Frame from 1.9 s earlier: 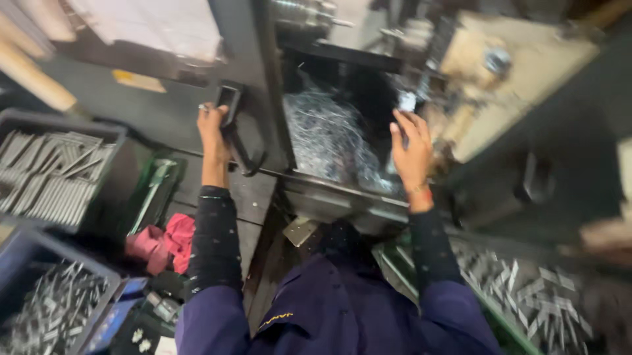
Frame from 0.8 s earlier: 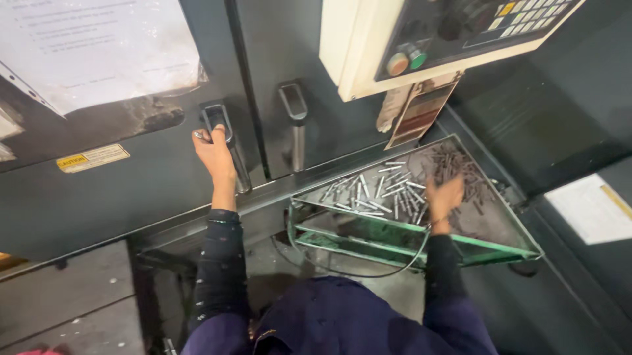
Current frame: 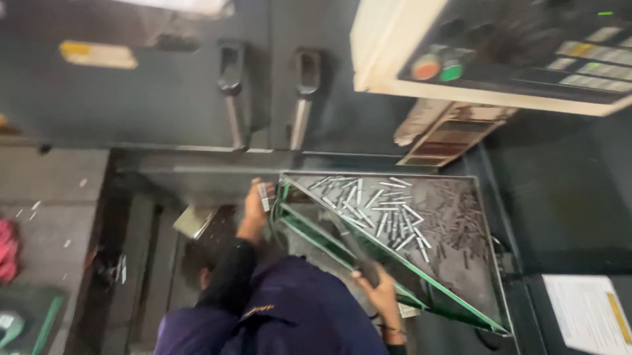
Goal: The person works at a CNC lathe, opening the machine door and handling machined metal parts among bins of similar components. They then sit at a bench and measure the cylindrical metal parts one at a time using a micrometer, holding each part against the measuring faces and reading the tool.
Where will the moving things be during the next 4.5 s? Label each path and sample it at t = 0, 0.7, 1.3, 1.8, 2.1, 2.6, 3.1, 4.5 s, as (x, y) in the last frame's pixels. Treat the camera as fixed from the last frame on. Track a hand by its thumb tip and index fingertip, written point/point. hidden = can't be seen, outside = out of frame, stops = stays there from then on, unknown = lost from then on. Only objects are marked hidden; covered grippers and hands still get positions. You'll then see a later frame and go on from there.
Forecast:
machined metal pin with round head: (264, 197) (270, 187) (271, 194) (270, 196) (269, 198) (260, 200) (193, 211) (37, 224)
long metal hand tool with black handle: (357, 252) (313, 246) (316, 248) (313, 243) (310, 241) (419, 218) hidden hidden
left hand: (256, 169)/(276, 176) (264, 168)/(283, 178) (268, 177)/(281, 186) (267, 179)/(276, 188) (264, 182)/(275, 189) (245, 189)/(264, 186) (145, 216)/(185, 182) (56, 266)/(56, 262)
right hand: (357, 276)/(363, 262) (325, 268)/(330, 251) (326, 270)/(331, 254) (328, 267)/(333, 251) (326, 265)/(331, 249) (395, 202)/(426, 210) (370, 178)/(407, 179) (27, 218)/(26, 213)

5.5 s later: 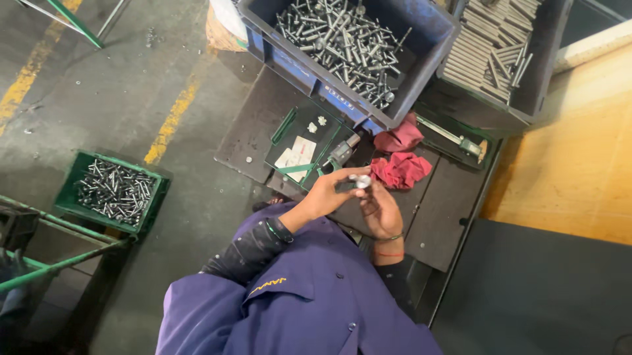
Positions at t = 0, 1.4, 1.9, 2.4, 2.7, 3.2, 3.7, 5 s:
machined metal pin with round head: (358, 182) (273, 158) (321, 162) (351, 181) (353, 192) (350, 199) (348, 204) (345, 210)
digital micrometer with green frame: (339, 156) (339, 156) (352, 154) (382, 177) (384, 182) (381, 182) (375, 185) (374, 188)
left hand: (360, 194)/(365, 172) (273, 166)/(272, 152) (321, 171)/(322, 156) (345, 187)/(357, 176) (345, 195)/(361, 188) (341, 201)/(356, 193) (341, 205)/(352, 197) (338, 210)/(351, 202)
right hand: (377, 187)/(367, 180) (348, 90)/(359, 102) (374, 124)/(363, 130) (410, 165)/(403, 162) (409, 173)/(400, 173) (405, 172)/(395, 168) (396, 174)/(395, 172) (398, 183)/(387, 176)

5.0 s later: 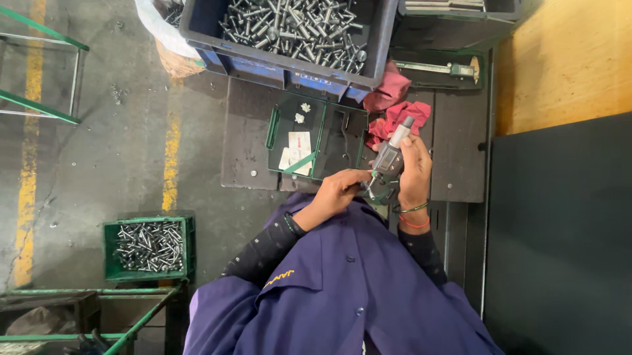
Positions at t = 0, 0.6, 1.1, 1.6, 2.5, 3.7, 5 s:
digital micrometer with green frame: (387, 159) (391, 161) (395, 161) (402, 162) (400, 164) stops
right hand: (409, 141)/(394, 138) (406, 140)/(403, 137) (413, 140)/(406, 137) (425, 141)/(410, 138) (421, 144)/(413, 138) (418, 145)/(406, 137) (413, 143)/(409, 141)

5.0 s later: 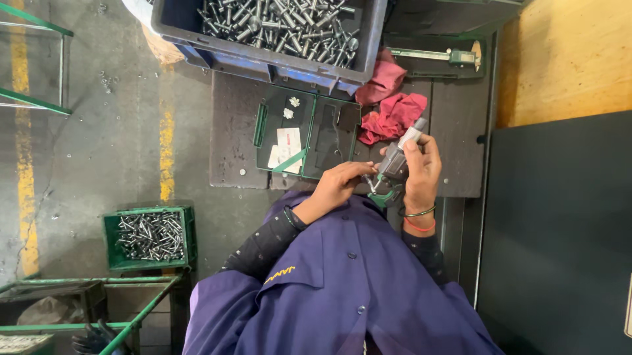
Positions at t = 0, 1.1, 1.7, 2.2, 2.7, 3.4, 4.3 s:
left hand: (357, 179)/(372, 170) (359, 181)/(373, 171) (358, 186)/(375, 179) stops
right hand: (411, 141)/(407, 138) (417, 143)/(409, 139) (414, 143)/(407, 140) (417, 143)/(406, 139) (418, 146)/(404, 135) (421, 148)/(406, 136) (423, 149)/(407, 138)

